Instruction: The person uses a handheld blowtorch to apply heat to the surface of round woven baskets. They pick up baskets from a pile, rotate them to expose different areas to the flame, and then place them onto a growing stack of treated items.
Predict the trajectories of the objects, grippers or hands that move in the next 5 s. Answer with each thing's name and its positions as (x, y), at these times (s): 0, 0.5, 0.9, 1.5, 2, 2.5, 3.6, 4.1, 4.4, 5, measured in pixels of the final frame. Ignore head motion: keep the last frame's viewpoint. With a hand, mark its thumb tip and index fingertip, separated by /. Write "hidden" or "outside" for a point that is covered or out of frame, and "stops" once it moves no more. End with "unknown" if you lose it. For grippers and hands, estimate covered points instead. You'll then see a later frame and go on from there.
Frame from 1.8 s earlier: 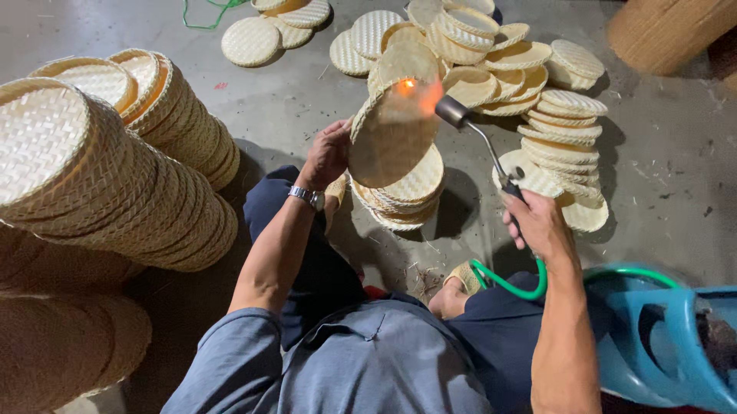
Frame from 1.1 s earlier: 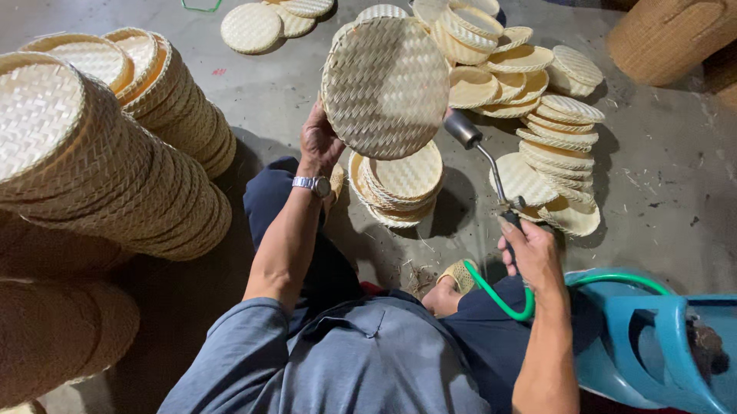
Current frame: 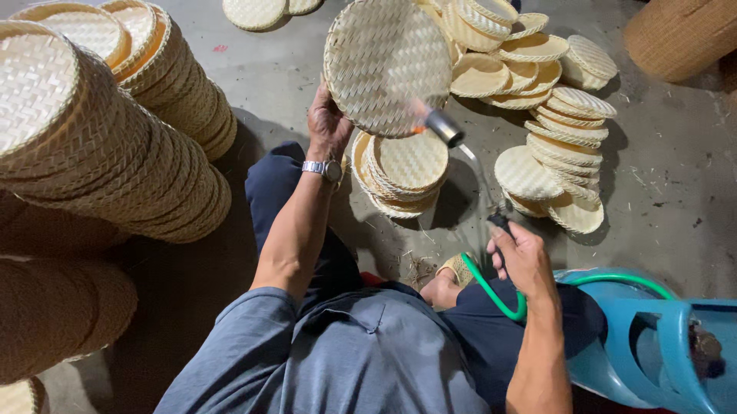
blowtorch with green hose: (481, 178) (474, 190) (481, 187) (483, 173) (468, 191) (461, 196) (468, 130) (461, 125) (471, 124) (535, 139)
round shallow woven tray: (387, 67) (381, 69) (381, 78) (398, 112) (378, 117) (381, 131) outside outside outside hidden
left hand: (323, 83)/(335, 71) (322, 75)/(333, 62) (328, 77)/(338, 66) (364, 98)/(373, 96) (361, 95)/(365, 92) (367, 102)/(374, 101) outside outside outside (331, 136)/(327, 119)
right hand: (494, 230)/(490, 244) (488, 234)/(485, 251) (490, 227)/(488, 245) (498, 211)/(495, 227) (487, 228)/(493, 249) (479, 225)/(485, 244) (417, 88)/(419, 94) (393, 72)/(397, 81) (432, 105)/(436, 115) (525, 188)/(526, 193)

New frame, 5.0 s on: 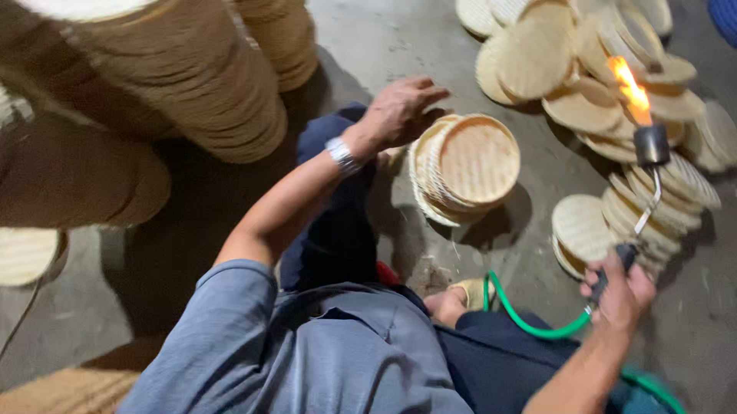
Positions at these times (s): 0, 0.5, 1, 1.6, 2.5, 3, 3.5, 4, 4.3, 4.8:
blowtorch with green hose: (651, 209) (649, 200) (632, 190) (561, 209) (539, 207) (572, 197) (603, 191) (618, 191) (628, 166) (607, 159)
round shallow woven tray: (478, 160) (477, 158) (473, 157) (520, 18) (524, 32) (528, 39) (536, 53) (536, 71) (528, 91) (518, 84)
left hand: (437, 114)/(440, 94) (446, 152)/(441, 141) (441, 144)/(438, 136) (461, 45)/(467, 15) (461, 57)/(463, 24) (458, 61)/(463, 31) (456, 75)/(472, 38) (458, 82)/(479, 48) (459, 87)/(480, 56) (458, 77)/(478, 57)
right hand: (609, 254)/(606, 259) (607, 241)/(602, 246) (594, 231)/(587, 237) (545, 258)/(535, 261) (522, 252)/(517, 258) (552, 246)/(548, 249) (580, 243)/(572, 249) (589, 239)/(580, 250) (595, 216)/(585, 230) (592, 220)/(579, 230)

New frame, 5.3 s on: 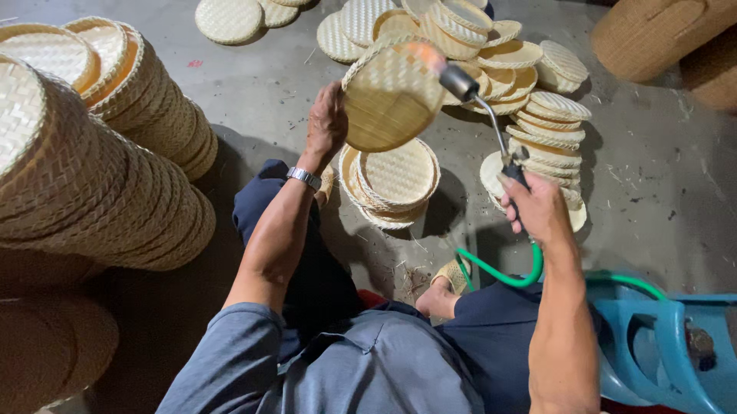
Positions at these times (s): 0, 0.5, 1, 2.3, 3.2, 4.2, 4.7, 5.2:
blowtorch with green hose: (496, 129) (507, 124) (576, 133) (459, 191) (469, 200) (514, 155) (489, 152) (488, 158)
round shallow woven tray: (393, 94) (418, 108) (460, 173) (383, 77) (387, 80) (398, 101) (413, 126) (404, 144)
left hand: (339, 100)/(344, 83) (364, 139)/(361, 123) (395, 166)/(384, 132) (339, 119)/(338, 111) (338, 119)/(339, 111) (339, 111)/(340, 104) (359, 118)/(357, 87) (370, 157)/(379, 122)
right hand: (503, 183)/(502, 198) (481, 181)/(486, 190) (514, 196)/(530, 194) (471, 238)/(476, 242) (482, 234)/(487, 249) (514, 208)/(512, 221) (498, 202)/(497, 214) (497, 207)/(495, 219)

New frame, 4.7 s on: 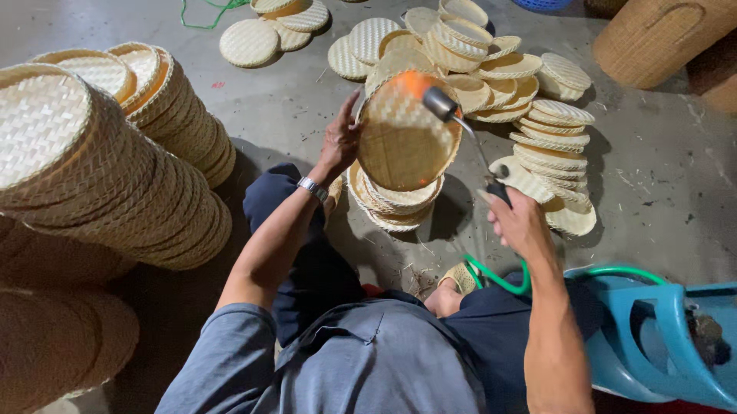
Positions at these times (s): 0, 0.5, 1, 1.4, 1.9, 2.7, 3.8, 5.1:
blowtorch with green hose: (478, 149) (479, 157) (511, 163) (455, 170) (482, 158) (424, 186) (468, 151) (472, 166)
round shallow woven tray: (409, 131) (401, 148) outside stops
round shallow woven tray: (403, 186) (388, 187) (374, 187) (356, 140) (381, 122) (365, 106) (372, 93) (354, 67)
left hand: (358, 125)/(356, 96) (369, 161)/(377, 128) (384, 154)/(388, 141) (363, 117)/(359, 113) (331, 116)/(339, 117) (328, 114)/(339, 109) (314, 105)/(322, 103) (300, 93)/(307, 79)
right hand: (488, 197)/(489, 209) (489, 204)/(489, 216) (476, 212)/(476, 228) (470, 225)/(471, 239) (482, 202)/(481, 216) (445, 231)/(449, 243) (487, 201)/(484, 210) (487, 217)/(487, 232)

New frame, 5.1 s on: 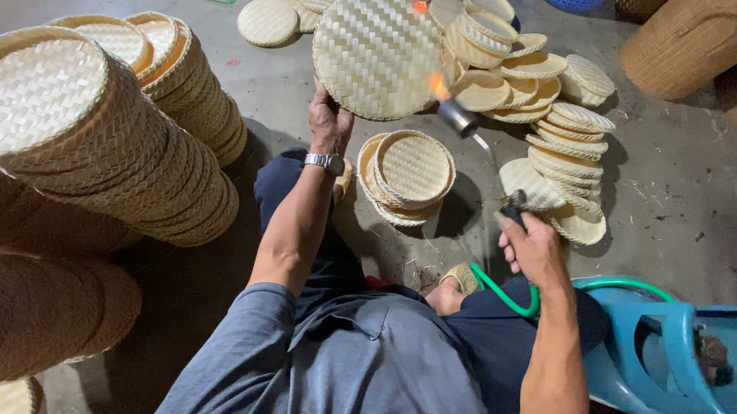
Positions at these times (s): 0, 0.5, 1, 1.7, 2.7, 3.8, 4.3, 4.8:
blowtorch with green hose: (493, 167) (478, 177) (474, 184) (472, 171) (465, 168) hidden hidden (502, 125)
round shallow woven tray: (380, 55) (387, 60) (400, 75) (400, 115) (383, 125) outside outside outside
left hand: (321, 79)/(328, 65) (324, 78)/(338, 67) (342, 80)/(353, 80) (378, 99)/(390, 90) (363, 103)/(373, 93) (52, 134)/(28, 115) outside outside
right hand: (503, 219)/(502, 234) (491, 227)/(490, 239) (489, 226)/(493, 243) (497, 219)/(502, 238) (485, 207)/(488, 224) unknown

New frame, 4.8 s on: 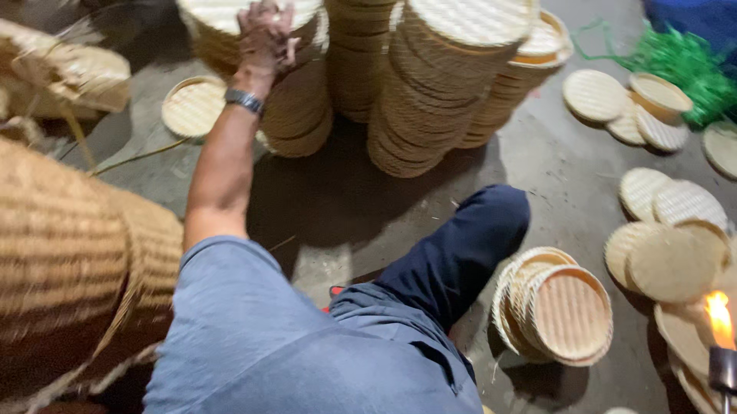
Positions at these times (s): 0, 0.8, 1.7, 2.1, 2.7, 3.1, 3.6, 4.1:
blowtorch with green hose: (724, 385) outside outside outside outside (659, 386) (695, 399) (718, 409)
round deep woven basket: (570, 313) (560, 307) (540, 290) (617, 247) (700, 216) (702, 232) (707, 244) (704, 256)
left hand: (290, 13)/(284, 7) (551, 280)/(567, 260) (517, 278)/(514, 276) (574, 239)/(574, 237) (623, 214)/(619, 201) (642, 227)/(637, 216) (640, 233)/(639, 223) (626, 235)/(635, 225)
right hand: (642, 391)/(632, 401) outside outside outside outside (601, 413)/outside outside outside

